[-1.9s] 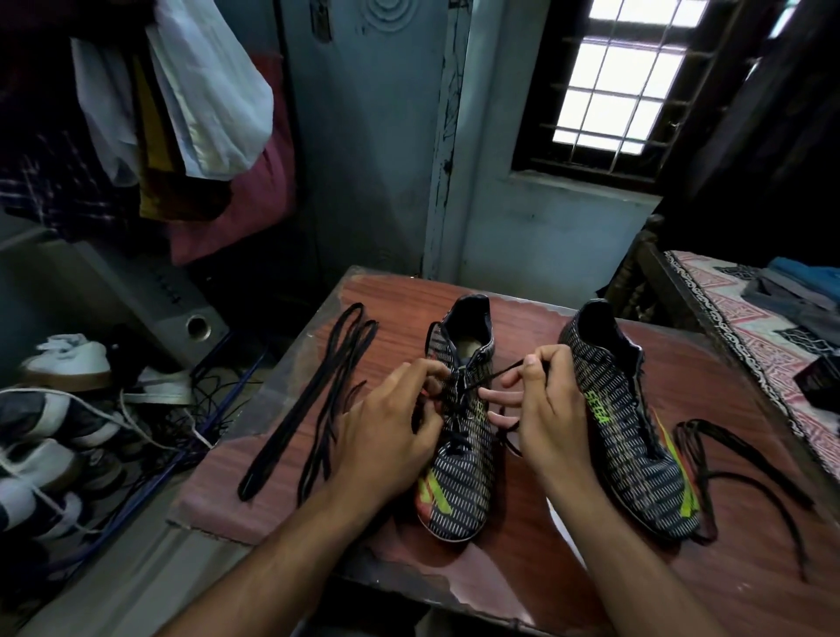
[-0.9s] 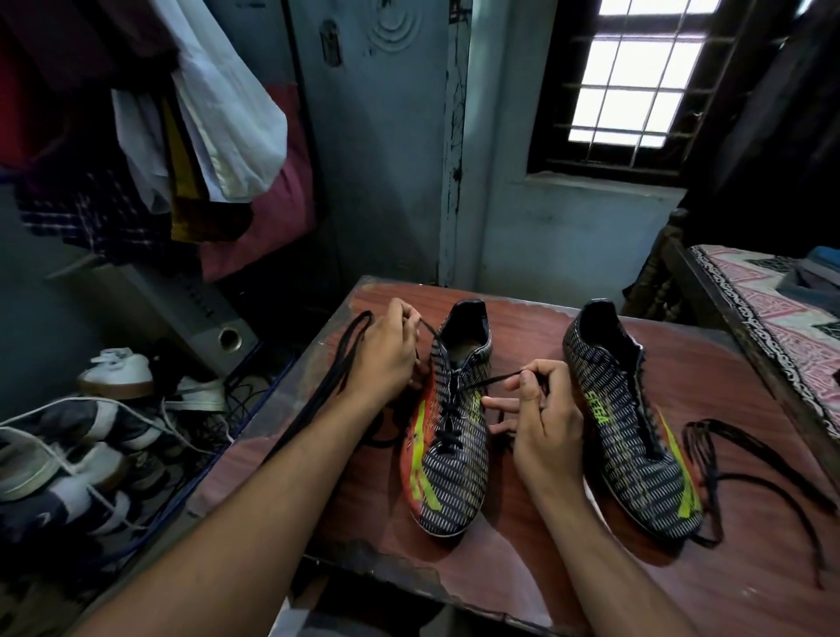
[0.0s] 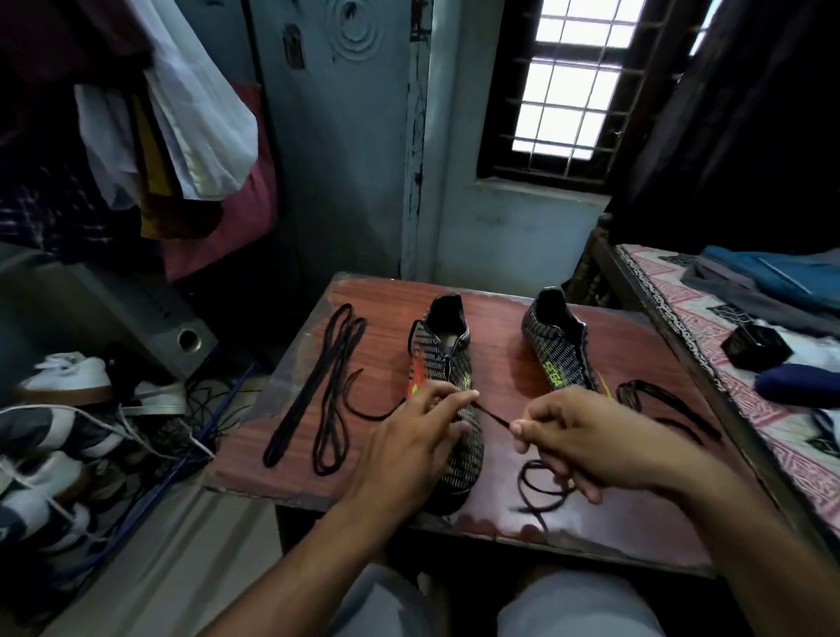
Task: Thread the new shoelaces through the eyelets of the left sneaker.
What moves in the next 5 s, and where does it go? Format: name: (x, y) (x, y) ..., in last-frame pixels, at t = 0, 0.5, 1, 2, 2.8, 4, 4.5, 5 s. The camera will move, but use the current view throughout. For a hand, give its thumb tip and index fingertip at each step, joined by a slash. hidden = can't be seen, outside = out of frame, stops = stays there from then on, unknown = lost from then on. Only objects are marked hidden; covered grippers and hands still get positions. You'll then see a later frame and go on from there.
black patterned sneaker with orange and neon side: (448, 381) (450, 398) (440, 404) (440, 404) (452, 407) (455, 405) (455, 399) (468, 392)
black shoelace: (492, 415) (469, 342) (433, 340) (446, 371) (460, 371) (463, 372) (460, 368) (475, 358)
left hand: (463, 423)/(476, 392) (458, 423)/(451, 368) (414, 338)/(426, 345) (404, 379)/(404, 392) (466, 383)/(466, 368) (450, 369)/(456, 365) (450, 368)/(455, 359) (460, 406)/(434, 343)
right hand: (511, 419)/(525, 451) (483, 324)/(485, 361) (429, 321)/(455, 364) (487, 342)/(504, 379) (458, 353)/(475, 392) (469, 379)/(470, 365) (460, 379)/(471, 366) (506, 353)/(501, 355)

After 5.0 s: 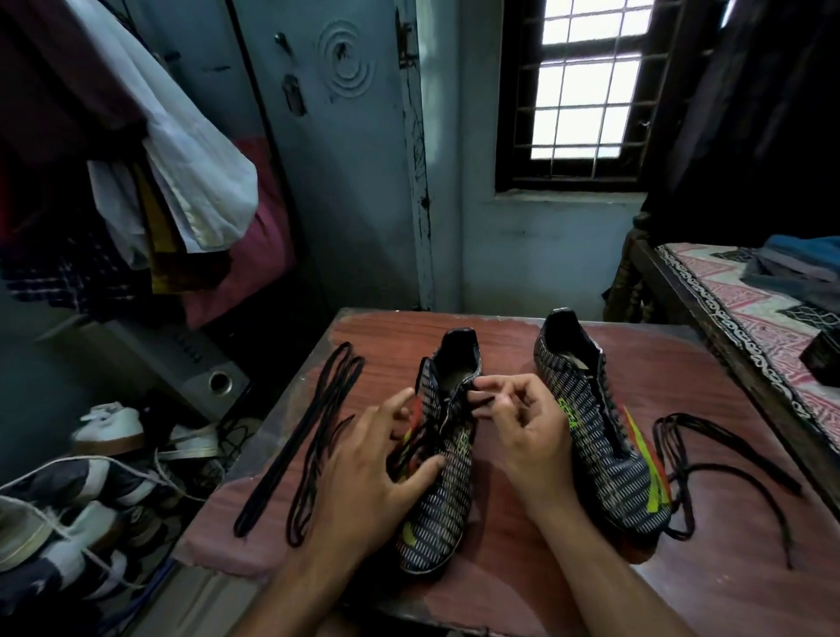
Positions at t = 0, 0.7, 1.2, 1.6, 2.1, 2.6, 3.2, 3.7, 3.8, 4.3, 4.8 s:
black patterned sneaker with orange and neon side: (444, 447) (439, 451) (438, 450) (438, 449) (439, 448) (438, 451) (428, 450) (422, 443) (419, 444) (395, 467) (395, 472)
black shoelace: (462, 401) (451, 424) (460, 425) (460, 419) (484, 437) (459, 422) (448, 415) (411, 372) (400, 358) (383, 368) (410, 405)
left hand: (443, 460)/(413, 386) (442, 477)/(400, 410) (448, 479)/(402, 411) (449, 481)/(412, 396) (451, 473)/(420, 414) (449, 475)/(431, 434) (446, 469)/(419, 424) (446, 469)/(410, 423) (446, 469)/(411, 426) (392, 430)/(338, 394) (363, 415)/(354, 401)
right hand: (498, 393)/(493, 395) (464, 421)/(469, 423) (529, 383)/(521, 405) (476, 415)/(477, 421) (554, 383)/(548, 391) (471, 420)/(467, 419) (405, 374)/(421, 380) (398, 324)/(391, 309) (378, 296)/(372, 280) (303, 275)/(292, 264) (458, 346)/(443, 344)

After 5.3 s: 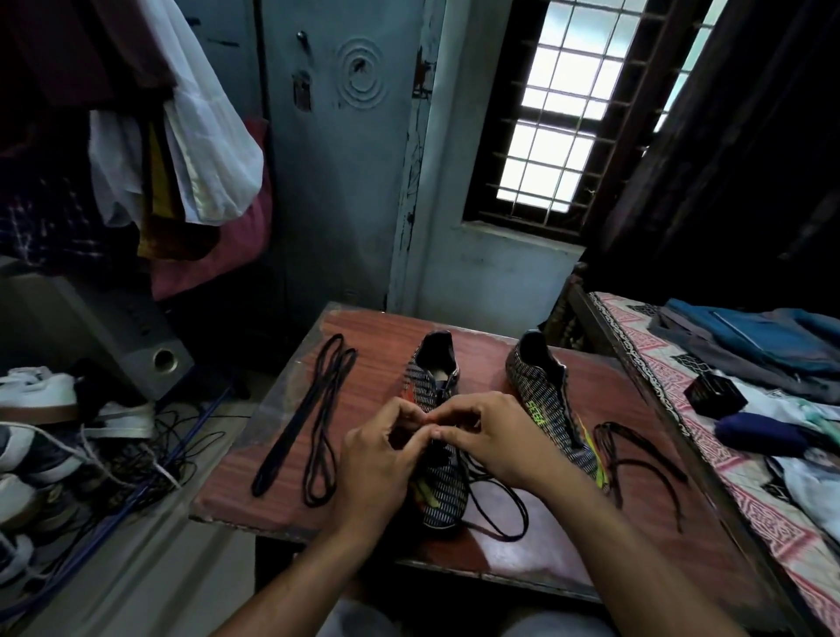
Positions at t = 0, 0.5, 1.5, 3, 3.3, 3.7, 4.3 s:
black patterned sneaker with orange and neon side: (437, 444) (444, 434) (453, 442) (445, 448) (445, 442) (448, 434) (450, 433)
black shoelace: (457, 453) (465, 408) (462, 420) (440, 426) (449, 419) stops
left hand: (434, 428)/(424, 424) (430, 446)/(435, 425) (446, 448)/(436, 386) (434, 446)/(430, 421) (417, 428)/(416, 426) (395, 410)/(404, 410) (392, 420)/(392, 428)
right hand: (431, 429)/(423, 415) (478, 384)/(476, 383) (470, 422)/(470, 423) (447, 427)/(436, 421) (452, 423)/(463, 416) (465, 443)/(476, 414) (458, 447)/(467, 419)

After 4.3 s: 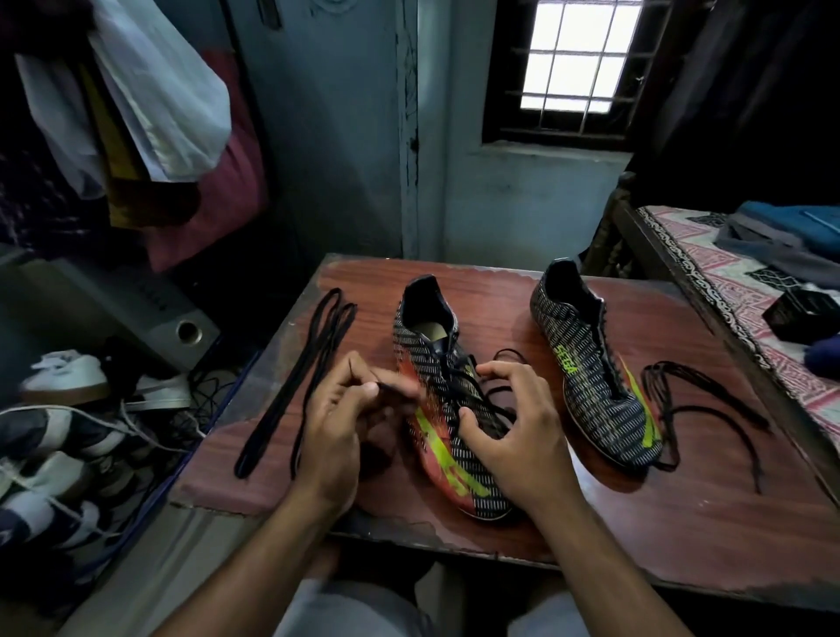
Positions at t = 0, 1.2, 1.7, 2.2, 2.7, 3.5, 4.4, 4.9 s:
black patterned sneaker with orange and neon side: (446, 398) (442, 399) (459, 343) (457, 339) (453, 339) (452, 339) (458, 349) (476, 347)
black shoelace: (449, 378) (441, 376) (457, 317) (456, 310) (424, 319) (487, 283) (514, 264) (485, 287)
left hand: (378, 385)/(377, 396) (396, 372)/(401, 379) (427, 298)/(429, 320) (432, 293)/(430, 312) (406, 331)/(394, 346) (455, 256)/(449, 292) (528, 227)/(553, 215) (494, 286)/(511, 264)
right hand: (464, 411)/(476, 375) (459, 412)/(467, 363) (473, 309)/(475, 309) (475, 303)/(479, 305) (454, 315)/(466, 299) (456, 321)/(466, 301) (449, 319)/(455, 302) (472, 291)/(482, 258)

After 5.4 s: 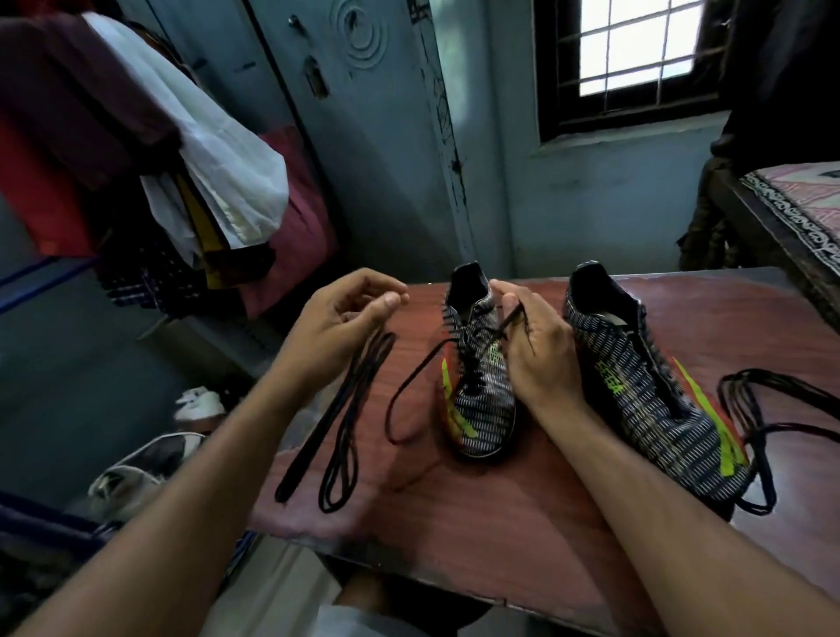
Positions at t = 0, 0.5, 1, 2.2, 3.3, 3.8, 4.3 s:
black shoelace: (479, 341) (494, 360) (493, 360) (482, 349) (451, 330) (436, 317) (432, 339)
left hand: (396, 301)/(405, 298) (461, 331)/(468, 316) (464, 334)/(472, 314) (463, 332)/(463, 328) (403, 294)/(406, 285) (384, 303)/(401, 293) (393, 326)/(411, 310)
right hand: (513, 292)/(494, 279) (495, 321)/(489, 307) (490, 326)/(492, 310) (476, 336)/(485, 317) (465, 343)/(472, 326) (466, 336)/(473, 326) (479, 327)/(475, 322)

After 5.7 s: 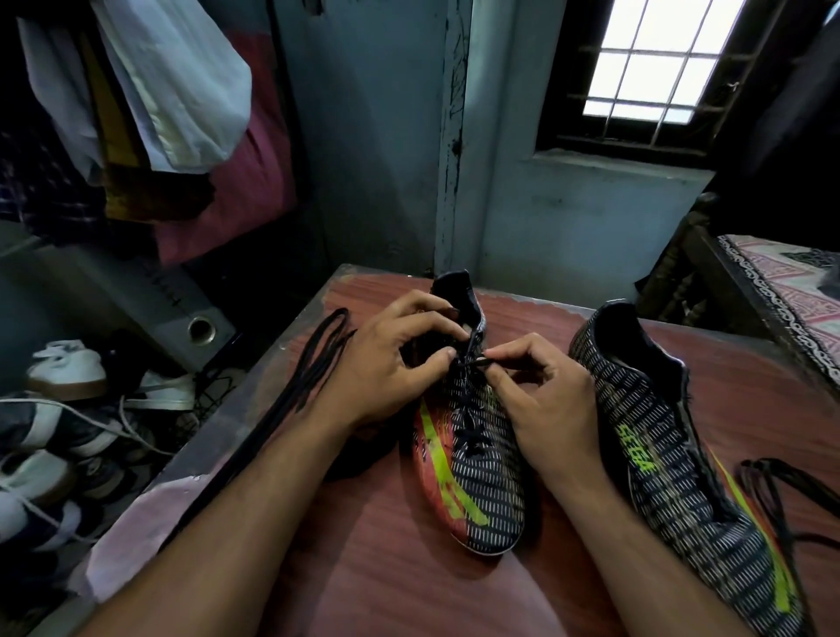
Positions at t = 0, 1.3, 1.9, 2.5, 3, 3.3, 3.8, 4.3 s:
black patterned sneaker with orange and neon side: (462, 420) (463, 420) (461, 421) (463, 436) (471, 444) (472, 443) (481, 445) (483, 444)
black shoelace: (470, 365) (461, 360) (462, 360) (468, 368) (468, 380) (477, 381) (481, 382) (483, 385)
left hand: (452, 347)/(464, 333) (440, 317)/(450, 318) (432, 352)/(465, 336) (457, 351)/(466, 346) (460, 355)/(475, 352) (475, 364)/(478, 355) (477, 375)/(476, 362) (478, 379)/(474, 365)
right hand: (487, 365)/(487, 357) (478, 367)/(477, 353) (479, 367)/(472, 354) (483, 369)/(487, 369) (490, 375)/(480, 368) (492, 376)/(486, 368) (494, 369)/(484, 359) (496, 382)/(492, 371)

